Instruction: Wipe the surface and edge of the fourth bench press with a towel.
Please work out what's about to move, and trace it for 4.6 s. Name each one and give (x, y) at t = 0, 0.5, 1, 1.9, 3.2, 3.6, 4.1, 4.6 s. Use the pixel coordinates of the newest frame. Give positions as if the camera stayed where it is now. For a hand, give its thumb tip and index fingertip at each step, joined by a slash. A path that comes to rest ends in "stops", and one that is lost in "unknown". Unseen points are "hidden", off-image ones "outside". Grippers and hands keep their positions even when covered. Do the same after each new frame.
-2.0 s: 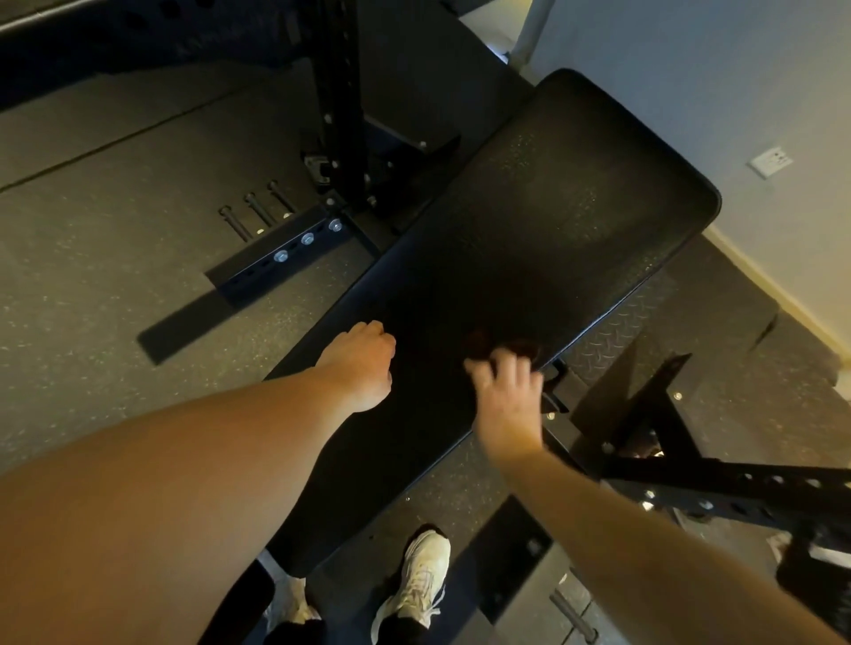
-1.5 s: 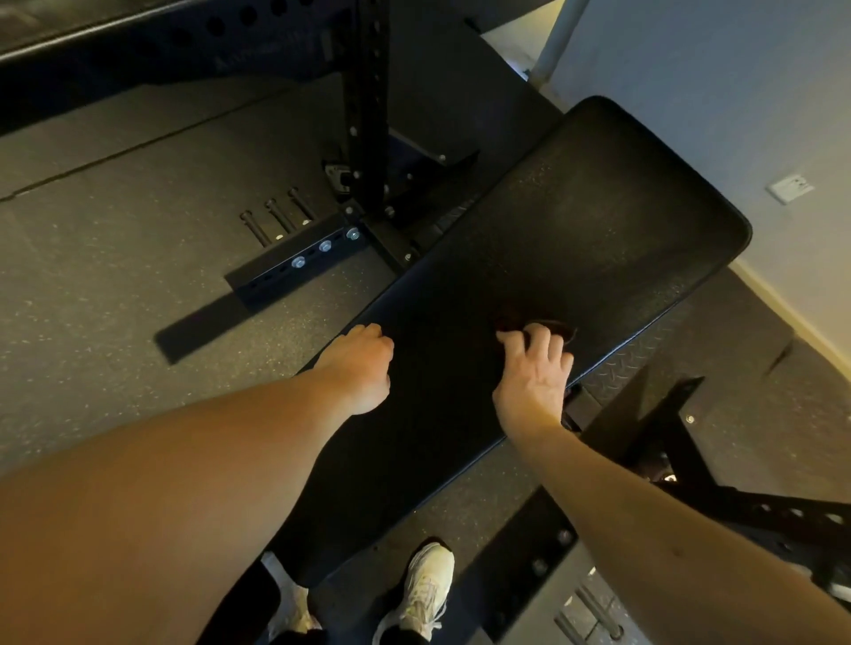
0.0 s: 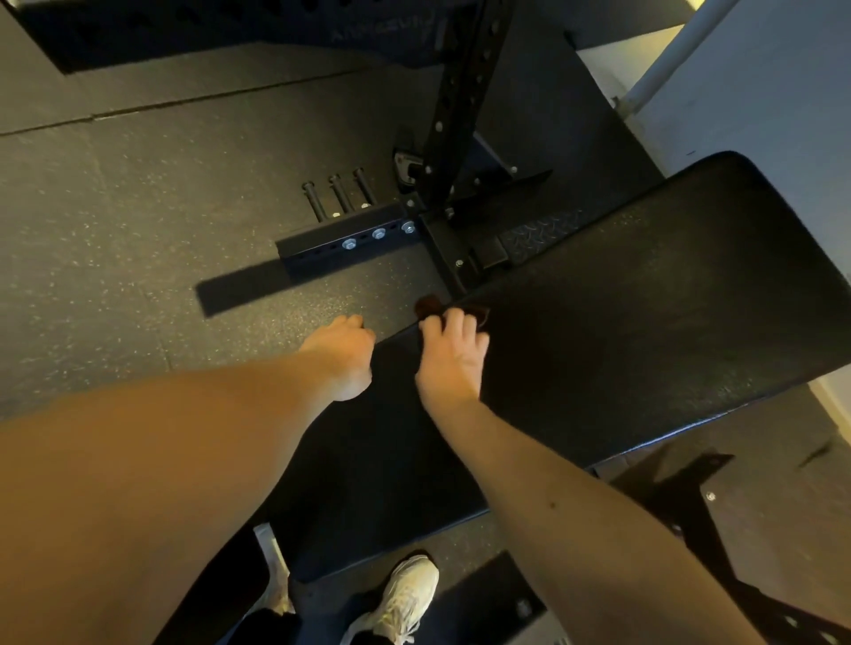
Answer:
dark maroon towel: (448, 314) (485, 281) (447, 426) outside hidden hidden hidden hidden
left hand: (360, 367)/(372, 336) (364, 370)/(375, 337) (372, 401)/(383, 372) outside unknown
right hand: (429, 357)/(436, 316) (467, 332)/(473, 287) (452, 413)/(445, 370) unknown

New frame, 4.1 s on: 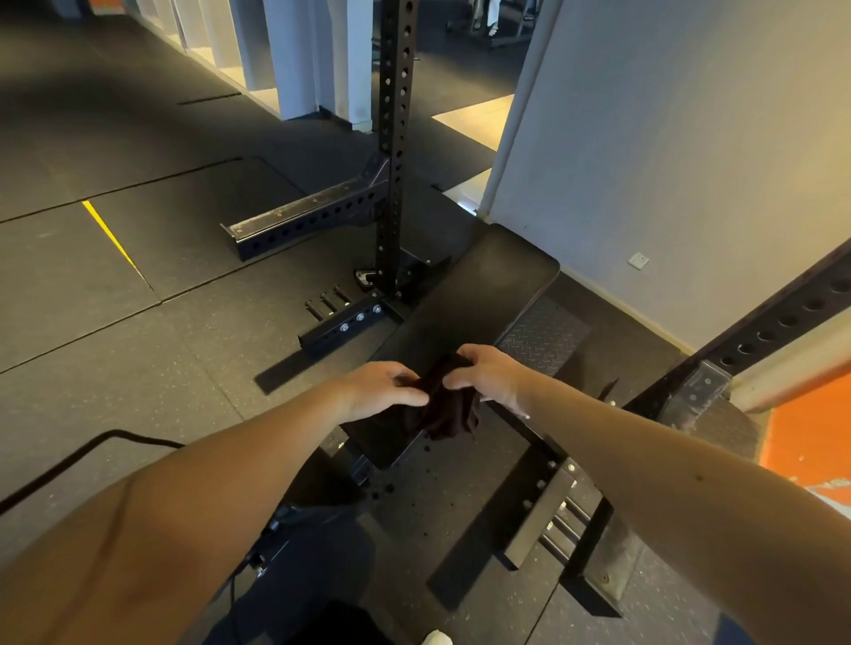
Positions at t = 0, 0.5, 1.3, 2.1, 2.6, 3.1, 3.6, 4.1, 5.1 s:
dark maroon towel: (447, 402) (420, 425) (407, 435) (439, 407) (451, 400) (453, 393) (479, 367) (461, 369) (449, 376)
left hand: (424, 395)/(421, 395) (434, 397)/(429, 412) (399, 400)/(398, 400) (422, 391)/(421, 388) (441, 385)/(438, 386) (456, 385)/(455, 387) (431, 380)/(440, 380) (427, 387)/(434, 383) (422, 386)/(431, 379)
right hand: (447, 381)/(445, 372) (438, 393)/(460, 406) (428, 429)/(424, 418) (454, 397)/(458, 398) (469, 385)/(470, 389) (463, 371)/(462, 376) (477, 359)/(483, 348) (453, 377)/(453, 356) (450, 381)/(443, 370)

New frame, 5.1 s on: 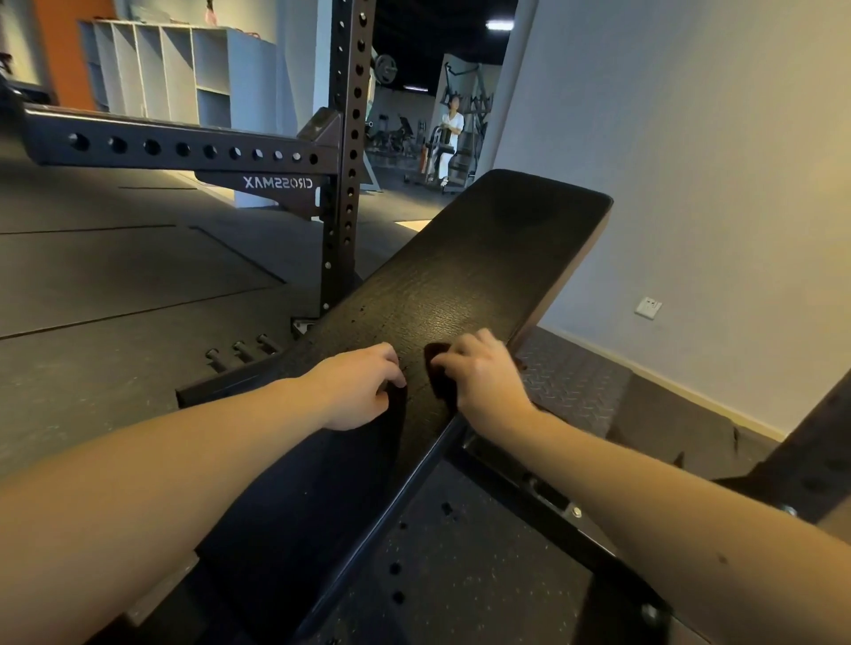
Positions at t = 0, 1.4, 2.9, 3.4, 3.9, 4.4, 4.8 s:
dark maroon towel: (449, 368) (453, 354) (409, 417) (442, 343) (440, 327) (374, 353) (317, 375)
left hand: (389, 392)/(409, 380) (366, 398)/(392, 378) (340, 422)/(366, 404) (323, 428)/(345, 413) (308, 431)/(331, 411) (287, 415)/(303, 390) (284, 410)/(305, 388)
right hand: (452, 379)/(436, 355) (453, 374)/(436, 341) (421, 439)/(403, 408) (443, 352)/(439, 328) (438, 340)/(429, 320) (380, 359)/(365, 341) (325, 383)/(311, 358)

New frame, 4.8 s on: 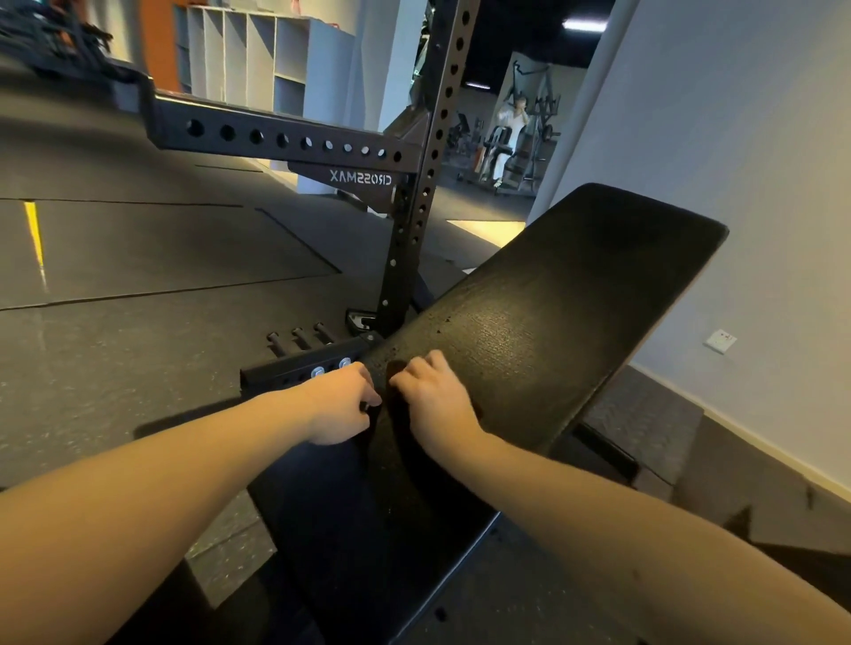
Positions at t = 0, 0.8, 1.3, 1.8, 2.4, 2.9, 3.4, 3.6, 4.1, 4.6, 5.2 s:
dark maroon towel: (403, 383) (473, 313) (422, 326) (421, 313) (367, 379) (405, 350) (418, 338) (367, 371) (375, 381) (407, 397) (441, 408)
left hand: (368, 414)/(386, 393) (370, 417)/(390, 396) (364, 423)/(388, 398) (371, 431)/(381, 408) (313, 427)/(321, 410) (312, 404)/(313, 404) (299, 412)/(296, 407) (297, 411)/(294, 402) (330, 383)/(332, 388) (391, 369)/(389, 381) (403, 418)/(422, 416)
right hand: (410, 392)/(398, 365) (475, 315)/(466, 303) (430, 321)/(415, 310) (429, 308)/(417, 295) (369, 380)/(360, 357) (418, 346)/(408, 331) (424, 337)/(412, 329) (374, 367)/(365, 353) (375, 360)/(371, 338) (420, 382)/(423, 352) (448, 401)/(447, 378)

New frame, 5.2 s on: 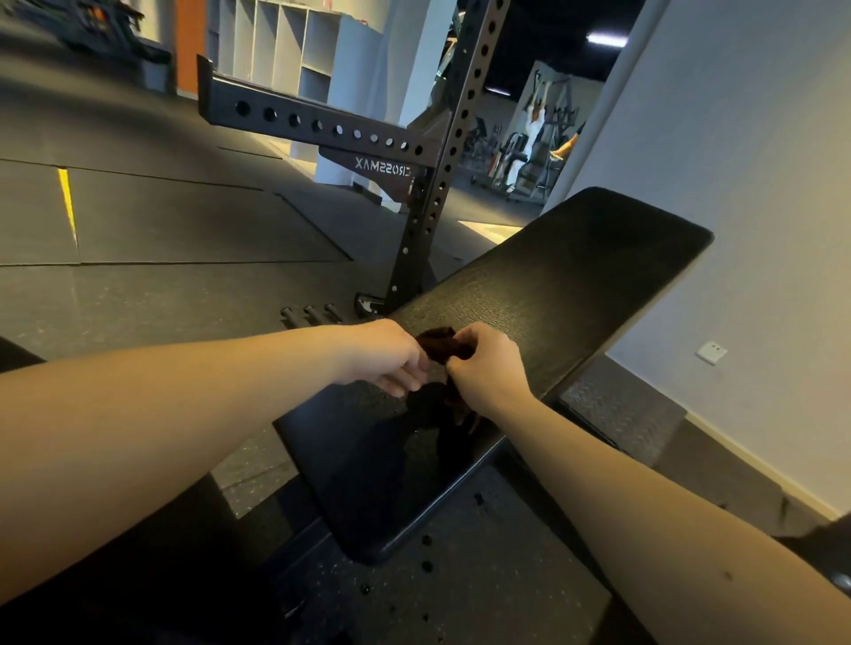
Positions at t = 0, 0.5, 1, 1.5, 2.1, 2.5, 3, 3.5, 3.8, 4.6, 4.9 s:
dark maroon towel: (445, 362) (436, 382) (454, 377) (443, 419) (479, 398) (467, 417) (426, 451) (430, 407) (490, 352) (418, 343) (394, 345)
left hand: (412, 367)/(428, 368) (375, 389)/(387, 385) (374, 400)/(387, 396) (382, 412)/(396, 407) (361, 423)/(377, 415) (341, 444)/(355, 436) (342, 460)/(353, 453) (353, 451)/(363, 441) (347, 441)/(349, 435) (312, 388)/(316, 379) (314, 395)/(314, 390)
right hand: (452, 356)/(452, 337) (446, 395)/(437, 376) (466, 391)/(454, 378) (459, 431)/(443, 416) (486, 413)/(480, 382) (478, 432)/(466, 406) (441, 479)/(426, 457) (443, 415)/(431, 394) (495, 365)/(492, 346) (425, 350)/(421, 335) (403, 352)/(391, 338)

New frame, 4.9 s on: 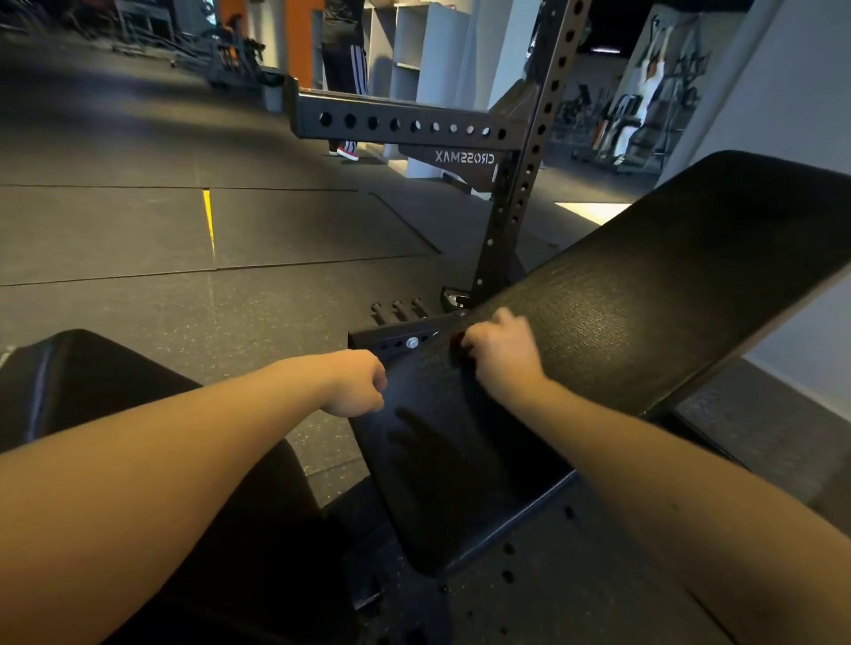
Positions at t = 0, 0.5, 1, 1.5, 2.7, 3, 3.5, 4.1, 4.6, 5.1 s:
dark maroon towel: (465, 348) (421, 347) (429, 339) (426, 335) (420, 349) (353, 464) (398, 426) (415, 412) (462, 393) (410, 503)
left hand: (380, 400)/(383, 394) (362, 383)/(364, 376) (363, 383)/(363, 377) (314, 381)/(326, 362) (320, 371)/(330, 346) (330, 380)/(327, 361) (337, 380)/(335, 361) (345, 391)/(339, 386) (349, 409)/(336, 407) (343, 435)/(356, 428)
right hand: (474, 356)/(462, 341) (425, 364)/(419, 345) (439, 350)/(431, 339) (439, 342)/(430, 328) (428, 362)/(418, 349) (387, 486)/(369, 483) (415, 441)/(403, 434) (426, 431)/(418, 419) (483, 404)/(469, 398) (441, 529)/(420, 523)

